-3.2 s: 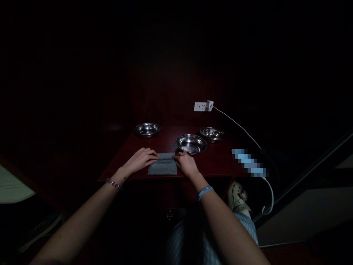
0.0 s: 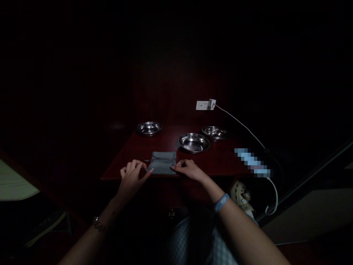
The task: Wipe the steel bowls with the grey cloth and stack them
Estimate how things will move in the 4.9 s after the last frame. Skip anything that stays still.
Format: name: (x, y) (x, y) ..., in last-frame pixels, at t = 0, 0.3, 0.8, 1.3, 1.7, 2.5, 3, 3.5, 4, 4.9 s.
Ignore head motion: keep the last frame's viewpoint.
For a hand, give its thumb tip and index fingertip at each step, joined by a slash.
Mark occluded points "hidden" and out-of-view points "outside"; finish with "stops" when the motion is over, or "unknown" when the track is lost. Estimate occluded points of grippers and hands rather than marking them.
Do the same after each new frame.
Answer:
left hand: (152, 169)/(146, 170) (151, 167)/(149, 167) (154, 161)/(152, 159) (154, 167)/(152, 161) (158, 163)/(156, 157) (150, 161)/(151, 166) (151, 166)/(149, 168) (152, 168)/(158, 158) (154, 168)/(161, 162) (156, 153)/(159, 153)
right hand: (170, 167)/(175, 170) (171, 174)/(172, 171) (172, 163)/(171, 164) (170, 177)/(165, 171) (170, 175)/(165, 171) (172, 161)/(173, 166) (172, 165)/(174, 168) (173, 166)/(169, 156) (173, 160)/(169, 161) (175, 154)/(173, 155)

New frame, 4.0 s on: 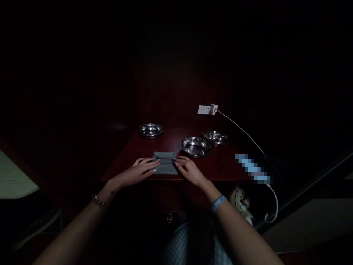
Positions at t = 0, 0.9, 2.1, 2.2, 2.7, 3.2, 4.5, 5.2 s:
left hand: (155, 170)/(162, 164) (157, 155)/(160, 155) (161, 163)/(162, 162) (161, 163)/(161, 162) (158, 162)/(159, 161) (158, 161)/(158, 162) (158, 163)/(158, 162) (154, 161)/(155, 162)
right hand: (174, 163)/(170, 164) (176, 156)/(174, 158) (171, 163)/(170, 160) (171, 163)/(170, 161) (171, 164)/(170, 160) (172, 163)/(170, 161) (170, 164)/(166, 159) (170, 165)/(168, 163)

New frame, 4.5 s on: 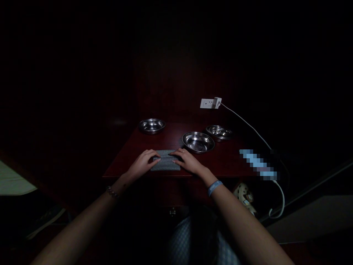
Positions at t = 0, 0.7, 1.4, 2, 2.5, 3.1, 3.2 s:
grey cloth: (166, 160) (166, 161) (166, 162) (166, 156) (165, 154) stops
left hand: (160, 159)/(161, 158) (156, 157)/(157, 158) (159, 175)/(165, 160) (161, 156)/(160, 158) (159, 149)/(158, 146) (169, 154)/(171, 147) (173, 159)/(174, 147)
right hand: (173, 160)/(169, 155) (173, 161)/(171, 160) (173, 178)/(167, 163) (175, 150)/(177, 161) (174, 148)/(175, 150) (177, 148)/(176, 148) (181, 151)/(176, 149)

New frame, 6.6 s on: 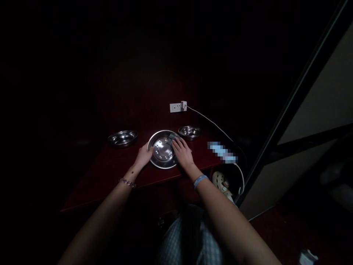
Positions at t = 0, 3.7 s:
grey cloth: (175, 142) (177, 156)
steel bowl: (164, 149) (177, 147)
left hand: (153, 147)/(155, 144) (163, 141)/(172, 144)
right hand: (175, 150)/(167, 143) (186, 148)/(190, 148)

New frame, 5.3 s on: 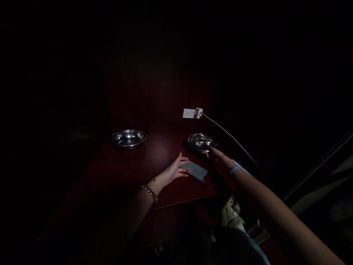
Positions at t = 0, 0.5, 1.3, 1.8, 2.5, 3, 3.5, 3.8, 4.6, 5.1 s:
grey cloth: (195, 171) (195, 171) (195, 171) (195, 171) (195, 171) (195, 171) (190, 168) (196, 162) (206, 151) (190, 164)
steel bowl: (129, 138) (129, 138) (131, 137) (133, 137) (183, 153) (182, 143) (167, 142) (169, 147) (173, 152) (177, 154)
left hand: (181, 152)/(188, 156) (187, 158)/(190, 160) (138, 142)/(135, 144) (138, 135)/(132, 137) (174, 172)/(171, 170) (172, 146)/(176, 146) (154, 143)/(159, 141) (156, 145)/(161, 144) (159, 145)/(164, 146) (163, 143)/(172, 147)

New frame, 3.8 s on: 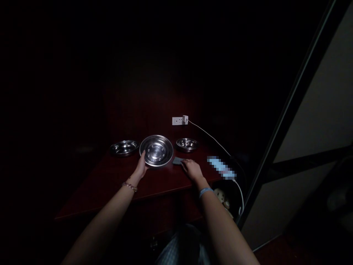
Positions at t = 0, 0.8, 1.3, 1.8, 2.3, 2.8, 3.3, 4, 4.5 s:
grey cloth: (179, 161) (185, 151) (171, 162) (168, 163) (157, 167) (175, 160) (170, 163) (157, 166) (157, 165)
steel bowl: (156, 151) (160, 155) (162, 156) (165, 154) stops
left hand: (145, 150)/(150, 150) (148, 150)/(154, 152) (150, 148)/(159, 151) (158, 155)/(153, 151) (154, 153)/(155, 155) (154, 151)/(155, 153) (155, 152)/(156, 152) (149, 149)/(154, 150) (149, 149)/(154, 149)
right hand: (181, 164)/(179, 162) (185, 152)/(185, 148) (160, 168)/(161, 165) (161, 166)/(165, 160) (150, 174)/(152, 163) (170, 165)/(169, 160) (163, 167)/(168, 164) (151, 172)/(153, 164) (151, 171)/(152, 161)

